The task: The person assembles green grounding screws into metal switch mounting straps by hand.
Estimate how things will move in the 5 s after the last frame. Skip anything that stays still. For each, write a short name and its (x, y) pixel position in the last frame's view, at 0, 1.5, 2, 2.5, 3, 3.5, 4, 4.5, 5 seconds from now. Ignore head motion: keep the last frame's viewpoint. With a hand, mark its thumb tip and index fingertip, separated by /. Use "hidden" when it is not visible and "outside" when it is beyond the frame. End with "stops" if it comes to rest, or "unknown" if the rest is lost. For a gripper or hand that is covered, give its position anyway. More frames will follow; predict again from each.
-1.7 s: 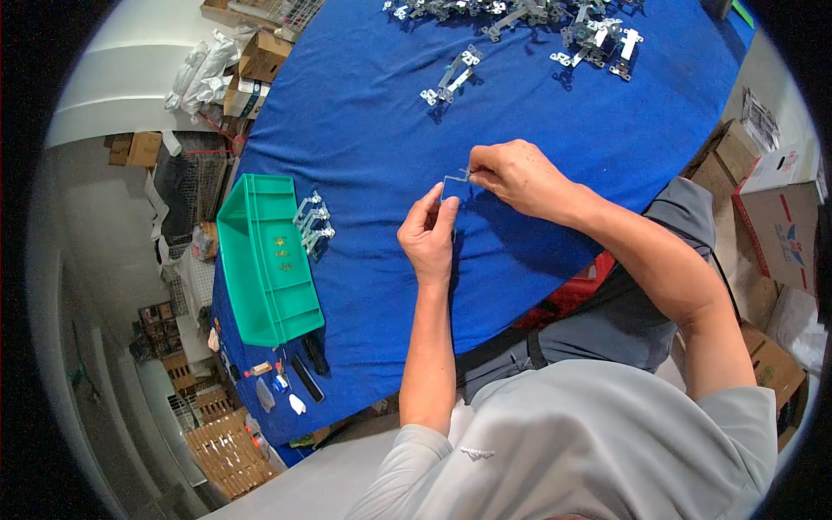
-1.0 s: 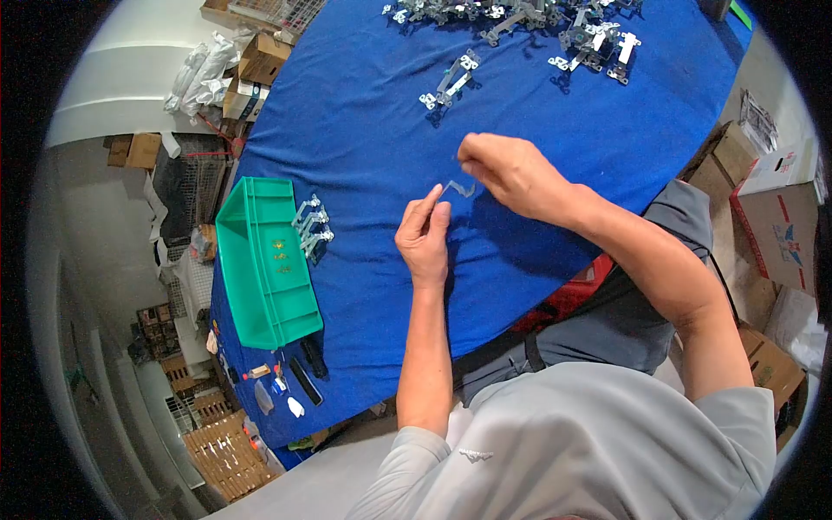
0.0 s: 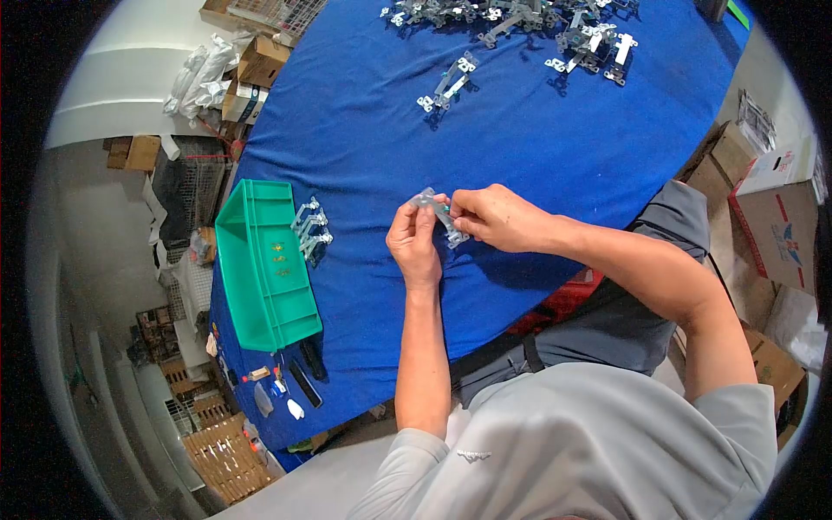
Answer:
metal switch mounting strap: (441, 216) (444, 199) (452, 191) (434, 207) (435, 198) (441, 191) (460, 200) (436, 205) (444, 195)
thin metal pin tool: hidden (457, 187) (460, 168) (454, 165) (459, 181) (460, 180) (457, 174) (451, 184) (461, 186)
left hand: (427, 205)/(427, 196) (436, 206)/(435, 192) (446, 204)/(445, 189) (426, 202)/(430, 192) (429, 203)/(431, 192) (439, 203)/(435, 190) (453, 211)/(449, 195) (433, 204)/(436, 198) (437, 204)/(433, 190)
right hand: (456, 221)/(462, 216) (467, 188)/(465, 191) (461, 176)/(467, 185) (461, 172)/(464, 171) (465, 186)/(470, 181) (466, 184)/(468, 186) (462, 180)/(468, 182) (460, 192)/(464, 194) (468, 189)/(472, 186)

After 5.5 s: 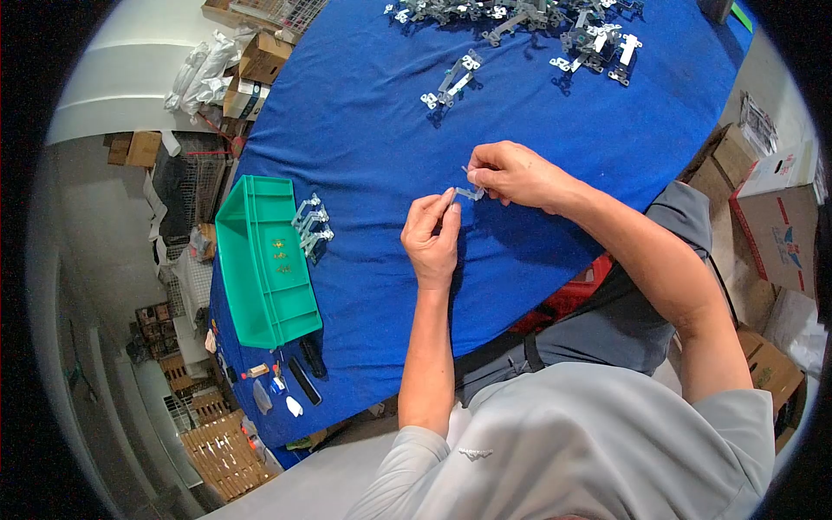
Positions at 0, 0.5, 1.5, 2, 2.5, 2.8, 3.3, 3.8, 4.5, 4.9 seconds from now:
metal switch mounting strap: (462, 194) (441, 200) (459, 193) (440, 196) (451, 190) (465, 194) (440, 198) (444, 188) (462, 192) (438, 196)
left hand: (454, 205)/(450, 190) (438, 201)/(440, 195) (450, 204)/(448, 193) (437, 201)/(439, 195) (446, 201)/(442, 189) (454, 204)/(452, 191) (436, 198)/(436, 191) (442, 200)/(438, 187) (451, 200)/(449, 189) (432, 199)/(434, 191)
right hand: (468, 178)/(475, 186) (463, 186)/(469, 190) (465, 158)/(473, 164) (466, 186)/(475, 184) (470, 178)/(472, 182) (467, 170)/(472, 178) (464, 184)/(472, 187) (472, 181)/(476, 177) (463, 167)/(468, 174) (463, 188)/(470, 189)

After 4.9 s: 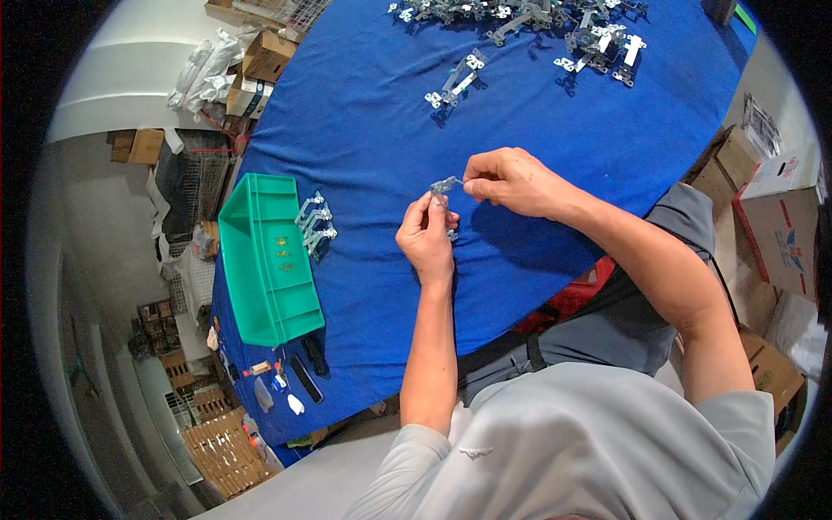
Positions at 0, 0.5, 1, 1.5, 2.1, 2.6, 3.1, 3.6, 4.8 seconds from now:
metal switch mounting strap: (442, 195) (448, 187) (460, 188) (439, 195) (449, 188) (462, 189) (442, 196) (444, 194) (459, 174)
thin metal pin tool: (460, 182) (468, 178) (467, 170) (458, 177) (468, 178) (466, 174) (460, 185) (463, 182) (465, 142)
left hand: (436, 198)/(438, 191) (441, 198)/(440, 186) (452, 197)/(450, 185) (436, 197)/(440, 189) (441, 198)/(440, 184) (454, 198)/(453, 183) (435, 197)/(439, 186) (437, 197)/(441, 186) (456, 179)/(453, 171)
right hand: (467, 187)/(474, 188) (476, 180)/(480, 177) (475, 175)/(472, 183) (468, 181)/(473, 188) (474, 181)/(481, 179) (469, 178)/(471, 187) (467, 188)/(473, 192) (470, 186)/(476, 188) (468, 143)/(470, 148)

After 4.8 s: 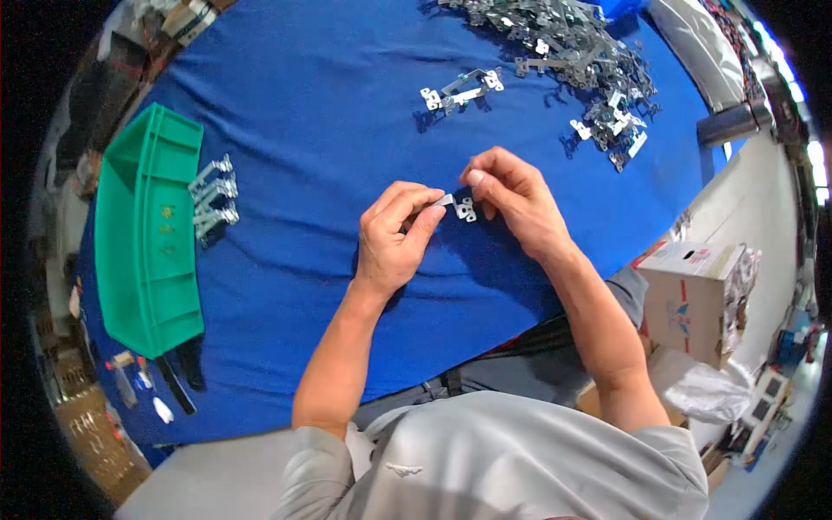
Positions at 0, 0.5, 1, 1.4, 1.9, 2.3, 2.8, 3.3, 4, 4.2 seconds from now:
metal switch mounting strap: (445, 203) (419, 183) (424, 187) (417, 199) (414, 183) (400, 178) (417, 186) (434, 197) (419, 188) (420, 190)
thin metal pin tool: (467, 169) (453, 195) (450, 187) (443, 182) (452, 163) (437, 181) (441, 184) (447, 164) (442, 186) (444, 185)
left hand: (438, 207)/(438, 196) (408, 187)/(413, 183) (413, 195)/(413, 186) (416, 203)/(417, 190) (404, 188)/(406, 180) (388, 185)/(396, 179) (407, 193)/(408, 184) (422, 202)/(423, 190) (410, 193)/(409, 181) (415, 196)/(415, 185)
right hand: (473, 173)/(467, 177) (457, 199)/(451, 205) (456, 194)/(457, 199) (452, 189)/(442, 185) (456, 169)/(455, 175) (445, 189)/(448, 196) (449, 192)/(451, 192) (449, 173)/(448, 182) (450, 192)/(450, 193) (447, 184)/(437, 184)

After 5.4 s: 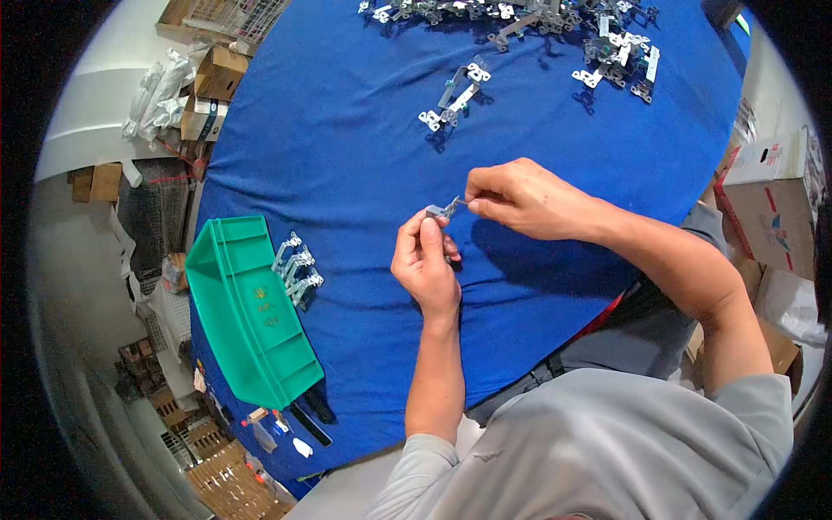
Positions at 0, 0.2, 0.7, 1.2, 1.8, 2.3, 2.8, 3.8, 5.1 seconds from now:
metal switch mounting strap: (438, 214) (448, 213) (467, 216) (436, 215) (450, 212) (462, 214) (443, 212) (433, 215) (430, 214)
thin metal pin tool: (463, 201) (468, 200) (464, 190) (462, 204) (467, 199) (463, 174) (459, 208) (466, 179) (465, 202)
left hand: (427, 220)/(432, 210) (437, 223)/(437, 210) (456, 222)/(454, 211) (423, 220)/(429, 211) (442, 222)/(441, 209) (449, 222)/(450, 209) (434, 217)/(439, 208) (435, 220)/(430, 212) (430, 220)/(426, 212)
right hand: (474, 207)/(479, 198) (479, 205)/(481, 199) (476, 195)/(480, 200) (470, 208)/(478, 208) (477, 203)/(474, 199) (466, 179)/(471, 186) (467, 213)/(473, 206) (470, 186)/(474, 188) (468, 209)/(475, 212)

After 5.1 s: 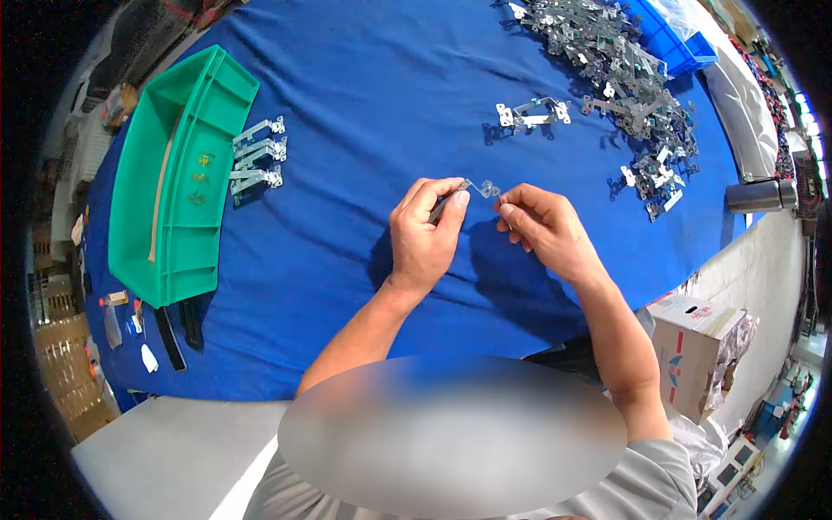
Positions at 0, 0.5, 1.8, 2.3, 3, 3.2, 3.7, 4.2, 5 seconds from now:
metal switch mounting strap: (464, 188) (473, 193) (475, 196) (485, 200) (478, 202) (486, 197) (457, 213) (462, 219) (480, 209)
left hand: (461, 194)/(460, 184) (469, 199)/(468, 189) (472, 202)/(471, 191) (477, 204)/(477, 195) (465, 196)/(469, 187) (479, 209)/(482, 177) (458, 196)/(445, 160) (464, 201)/(466, 194) (469, 206)/(472, 190)
right hand: (503, 206)/(499, 212) (504, 204)/(505, 203) (501, 209)/(500, 201) (510, 204)/(513, 200) (511, 223)/(507, 205) (511, 211)/(510, 202) (511, 210)/(509, 204) (512, 217)/(509, 210) (517, 199)/(504, 204)

